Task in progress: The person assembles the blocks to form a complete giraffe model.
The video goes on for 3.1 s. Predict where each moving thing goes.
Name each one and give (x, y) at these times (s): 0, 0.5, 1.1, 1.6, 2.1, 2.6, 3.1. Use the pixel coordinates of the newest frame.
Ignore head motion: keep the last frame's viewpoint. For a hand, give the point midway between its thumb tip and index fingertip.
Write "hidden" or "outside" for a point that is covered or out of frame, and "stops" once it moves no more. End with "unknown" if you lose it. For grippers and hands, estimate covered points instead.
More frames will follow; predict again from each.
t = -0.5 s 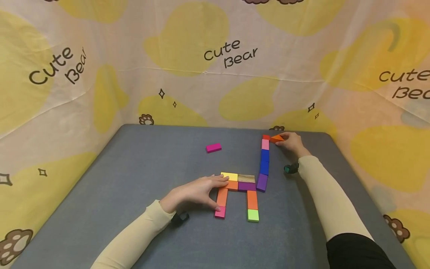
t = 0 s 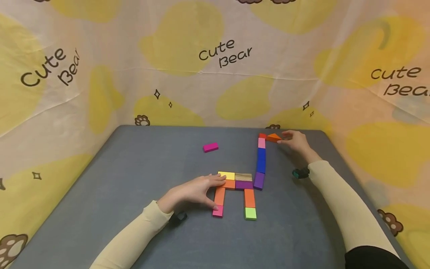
right hand: (278, 138) (272, 151) (257, 170) stops

